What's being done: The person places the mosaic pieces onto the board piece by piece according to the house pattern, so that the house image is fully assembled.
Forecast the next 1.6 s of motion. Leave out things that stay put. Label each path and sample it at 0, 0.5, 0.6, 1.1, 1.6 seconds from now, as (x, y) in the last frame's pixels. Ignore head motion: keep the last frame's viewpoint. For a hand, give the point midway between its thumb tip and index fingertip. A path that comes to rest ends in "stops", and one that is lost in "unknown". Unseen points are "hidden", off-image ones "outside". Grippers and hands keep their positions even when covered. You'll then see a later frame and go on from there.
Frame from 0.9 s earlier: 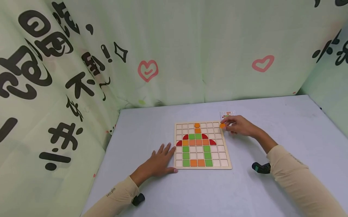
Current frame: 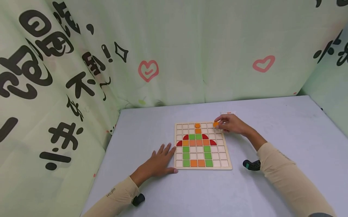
orange round mosaic piece: (216, 124) (209, 125) (207, 125) (204, 125) (203, 126)
right hand: (219, 124) (212, 125) (211, 125) (207, 124) (208, 124)

